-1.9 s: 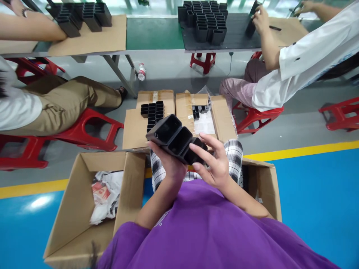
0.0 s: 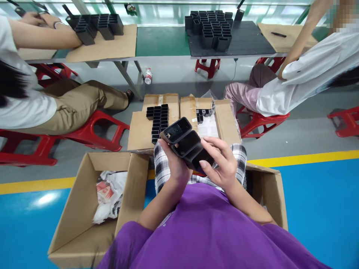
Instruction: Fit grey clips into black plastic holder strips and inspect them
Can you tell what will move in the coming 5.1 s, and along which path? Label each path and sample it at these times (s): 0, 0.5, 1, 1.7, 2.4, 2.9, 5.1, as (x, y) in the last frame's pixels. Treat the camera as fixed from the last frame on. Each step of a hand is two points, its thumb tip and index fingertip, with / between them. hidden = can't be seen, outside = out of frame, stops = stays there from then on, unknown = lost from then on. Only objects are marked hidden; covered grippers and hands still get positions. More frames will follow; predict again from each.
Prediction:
bunch of four black plastic holders: (186, 145) (187, 144) (187, 145) (182, 150) (178, 158) (177, 159) (176, 159)
left hand: (159, 137)/(185, 128) (161, 137)/(186, 136) (162, 139)/(186, 135) (160, 134)/(186, 134) (163, 138)/(181, 138) (161, 143)/(178, 141) unknown
right hand: (201, 162)/(202, 141) (192, 170)/(184, 158) (196, 161)/(193, 140) (200, 165)/(194, 150) (187, 150)/(180, 133) (182, 146)/(175, 129) (188, 141)/(177, 135)

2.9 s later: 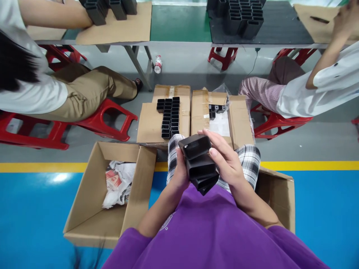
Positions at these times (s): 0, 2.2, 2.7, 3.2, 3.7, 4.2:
right hand: (209, 151)/(203, 130) (218, 147)/(204, 138) (214, 154)/(203, 135) (213, 155)/(208, 134) (211, 149)/(205, 141) (210, 144)/(201, 140)

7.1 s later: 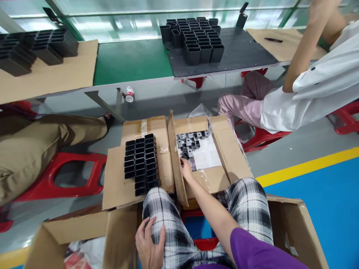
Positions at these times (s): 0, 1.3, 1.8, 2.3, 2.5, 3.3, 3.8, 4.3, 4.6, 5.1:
left hand: (160, 226)/(154, 218) (159, 232)/(155, 223) (162, 242)/(158, 228) (157, 229)/(153, 221) (157, 228)/(153, 221) (156, 230)/(152, 220) (157, 231)/(153, 215) (185, 173)/(189, 170) (184, 162)/(182, 160) (189, 165)/(186, 165)
right hand: (178, 163)/(176, 158) (189, 160)/(192, 159) (195, 158)/(196, 153) (188, 159)/(190, 156) (186, 160)/(189, 158) (187, 148)/(189, 145) (190, 153)/(188, 148) (168, 164)/(166, 161) (179, 156)/(180, 153) (194, 154)/(194, 154)

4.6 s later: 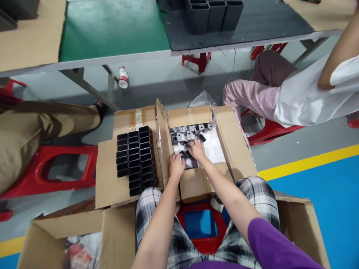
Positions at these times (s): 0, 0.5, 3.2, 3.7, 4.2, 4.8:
right hand: (178, 152)/(179, 148) (195, 150)/(195, 149) unknown

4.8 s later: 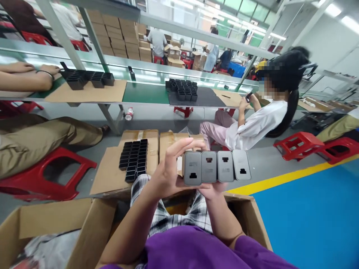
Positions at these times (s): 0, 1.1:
left hand: (206, 193)/(191, 142) (203, 191)/(197, 152)

